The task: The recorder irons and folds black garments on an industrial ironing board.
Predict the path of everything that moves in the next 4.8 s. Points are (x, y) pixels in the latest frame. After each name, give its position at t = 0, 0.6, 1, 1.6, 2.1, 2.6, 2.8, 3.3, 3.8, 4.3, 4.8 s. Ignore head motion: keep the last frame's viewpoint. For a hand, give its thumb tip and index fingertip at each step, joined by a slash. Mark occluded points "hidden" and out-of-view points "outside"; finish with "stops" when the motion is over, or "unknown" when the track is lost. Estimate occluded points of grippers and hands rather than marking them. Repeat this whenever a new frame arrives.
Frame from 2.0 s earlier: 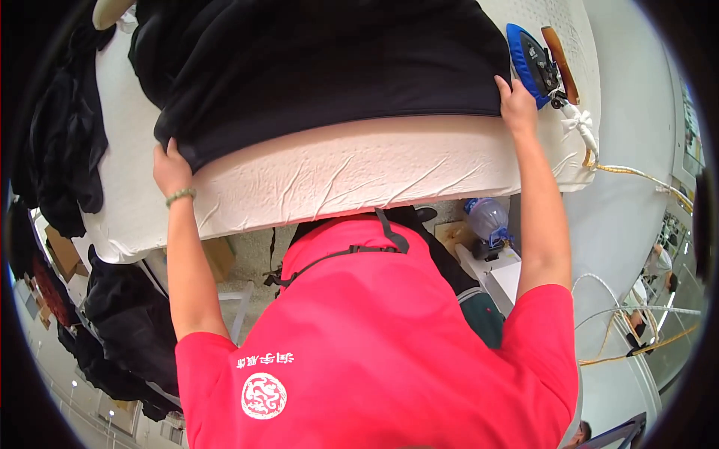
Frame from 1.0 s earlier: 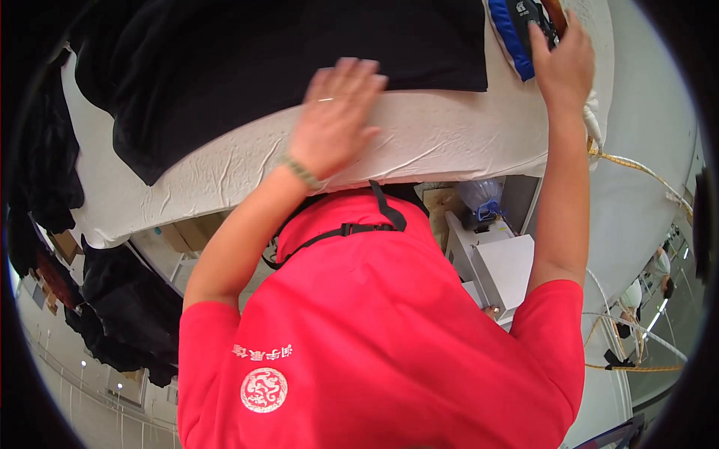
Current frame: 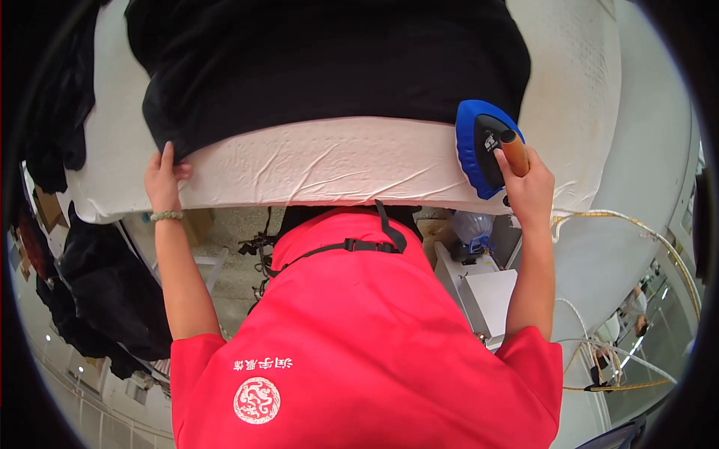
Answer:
black fleece jacket: (331, 58) (331, 58) (331, 58) (331, 58) (331, 58) (331, 58) (331, 58) (321, 44) (314, 45) (311, 40) (316, 31)
blue steam iron with wooden handle: (490, 146) (255, 142) (228, 153) (493, 149) (277, 132) (553, 130) (553, 127) (558, 135) stops
left hand: (168, 145)/(174, 150) (183, 138)/(189, 152) (186, 139)/(190, 154) (183, 139)/(187, 154) (179, 144)/(186, 154) (168, 116)/(169, 128) (163, 114)/(164, 131) (146, 119)/(145, 135) (163, 118)/(160, 123) (162, 120)/(161, 127) (161, 121)/(156, 130)
right hand: (500, 153)/(518, 144) (258, 155)/(277, 135) (229, 175)/(245, 157) (497, 141)/(504, 167) (271, 155)/(287, 131) (563, 133)/(572, 131) (572, 119)/(587, 119) (501, 96)/(504, 123) (519, 103)/(512, 121) (521, 103)/(516, 121) (517, 109)/(512, 125)

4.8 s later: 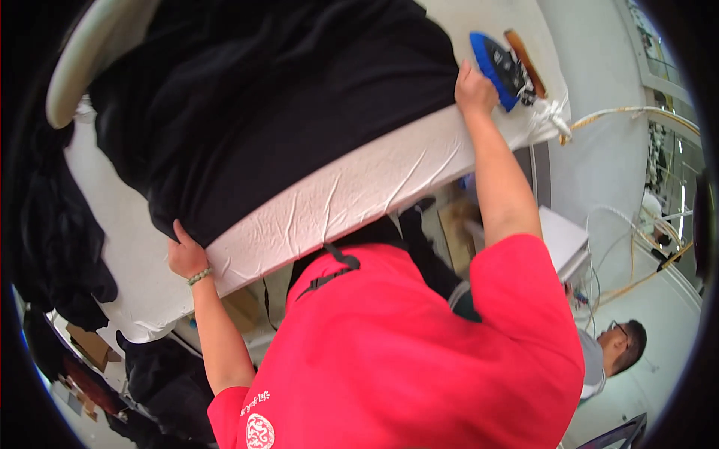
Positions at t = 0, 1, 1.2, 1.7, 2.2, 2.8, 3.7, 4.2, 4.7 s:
black fleece jacket: (270, 95) (262, 67) (260, 63) (274, 40) (278, 110) (312, 107) outside (313, 96) outside
left hand: (176, 226)/(174, 236) (118, 158)/(113, 162) (121, 85)/(115, 98) (158, 401)/(155, 369) (224, 279)/(225, 262) (155, 232)/(174, 215) unknown
right hand: (460, 70)/(464, 85) (446, 44)/(436, 42) (447, 45)/(437, 43) (454, 33)/(438, 27) (429, 27)/(441, 30) (446, 163)/(438, 157) unknown

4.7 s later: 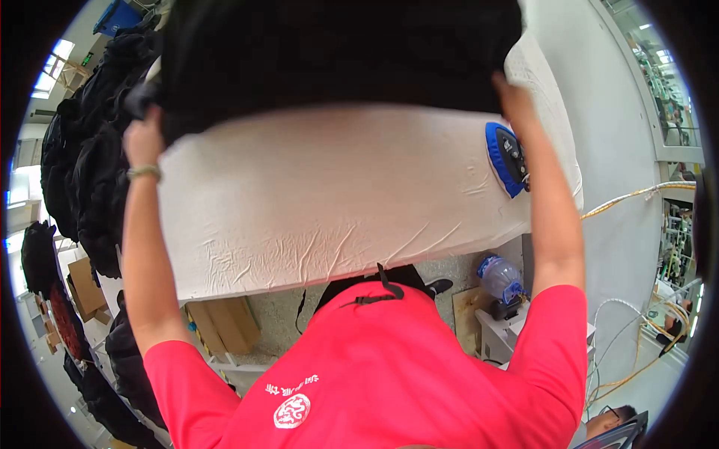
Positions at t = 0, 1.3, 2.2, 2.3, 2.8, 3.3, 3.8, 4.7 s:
black fleece jacket: (337, 54) (350, 157) (354, 150) (361, 152) (349, 158) (347, 157) (352, 153) (346, 153)
left hand: (144, 120)/(138, 126) (339, 82)/(309, 54) (289, 99)/(288, 87) (311, 106)/(315, 94) (287, 137)/(285, 135) (298, 135)/(296, 128) (326, 113)/(324, 93) (442, 115)/(434, 111)
right hand: (494, 76)/(503, 95) (449, 121)/(457, 121) (429, 58)/(438, 59) (433, 73)/(445, 75) (444, 107)/(444, 107) (443, 106)/(446, 105) (447, 96)/(454, 97) (427, 100)/(414, 103)

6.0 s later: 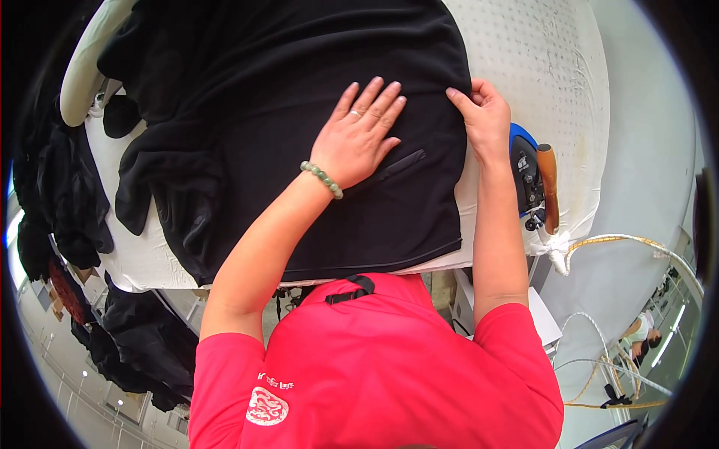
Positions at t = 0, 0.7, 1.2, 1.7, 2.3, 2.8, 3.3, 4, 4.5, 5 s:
black fleece jacket: (309, 129) (292, 138) (292, 138) (292, 138) (278, 127) (288, 133) (308, 158) stops
blue steam iron with wooden handle: (530, 177) (530, 177) (530, 177) (530, 177) (530, 177) (530, 177) (531, 189) (539, 129) (388, 91) (247, 130)
left hand: (398, 141)/(403, 98) (276, 142)/(261, 105) (258, 155)/(239, 123) (352, 148)/(349, 110) (351, 79)/(344, 76) (387, 111)/(397, 76) (416, 118)/(419, 75) (466, 133)/(447, 83) (261, 157)/(227, 136) (282, 260)/(266, 240)
right hand: (450, 89)/(454, 84) (424, 98)/(444, 64) (393, 126)/(412, 85) (419, 176)/(438, 147) (418, 201)/(440, 196) (432, 203)/(447, 201) (501, 185)/(530, 173) (543, 135)/(551, 141) (393, 84)/(401, 55) (242, 131)/(259, 106)

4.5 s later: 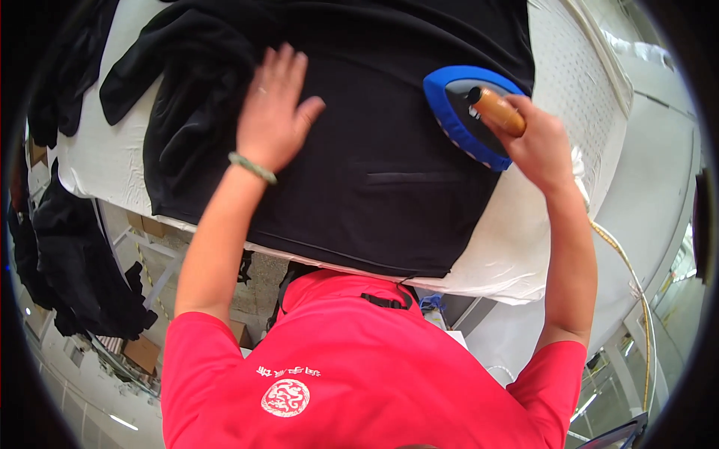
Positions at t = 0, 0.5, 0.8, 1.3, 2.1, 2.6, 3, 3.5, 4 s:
blue steam iron with wooden handle: (477, 114) (338, 66) (425, 115) (536, 196) (544, 209) (544, 209) (541, 199) (455, 188) (404, 185)
left hand: (317, 102)/(297, 59) (284, 222)/(279, 193) (268, 215)/(269, 192) (385, 188)/(417, 177) (411, 219)/(428, 178) (396, 211)/(398, 165) (432, 214)/(445, 170) (298, 211)/(284, 179) (279, 216)/(267, 189)
right hand: (491, 113)/(505, 95) (333, 63)/(365, 51) (437, 123)/(461, 103) (554, 205)/(570, 196) (433, 204)/(457, 169) (444, 204)/(473, 171) (546, 214)/(569, 202) (473, 199)/(488, 181) (414, 199)/(431, 189)

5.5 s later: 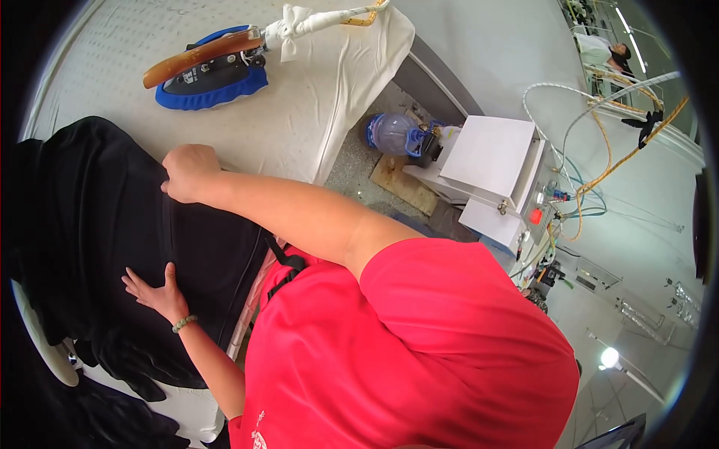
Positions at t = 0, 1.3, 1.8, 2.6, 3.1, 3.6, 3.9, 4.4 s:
black fleece jacket: (129, 247) (170, 261) (154, 282) (141, 256) (153, 242) stops
blue steam iron with wooden handle: (210, 73) (210, 73) (210, 73) (210, 73) (210, 73) (201, 79) (224, 66) (258, 127)
left hand: (168, 262)/(127, 268) (189, 375)/(193, 377) (154, 390)/(157, 388) (153, 371)/(168, 373) (180, 334)/(157, 340) (242, 221)/(202, 200) (255, 194)/(215, 173) (181, 376)/(177, 389)
right hand: (167, 189)/(177, 179) (253, 162)/(284, 163) (196, 130)/(237, 122) (186, 115)/(217, 104) (198, 218)/(177, 188) (220, 104)/(196, 69) (216, 58)/(216, 33) (251, 136)/(250, 99)

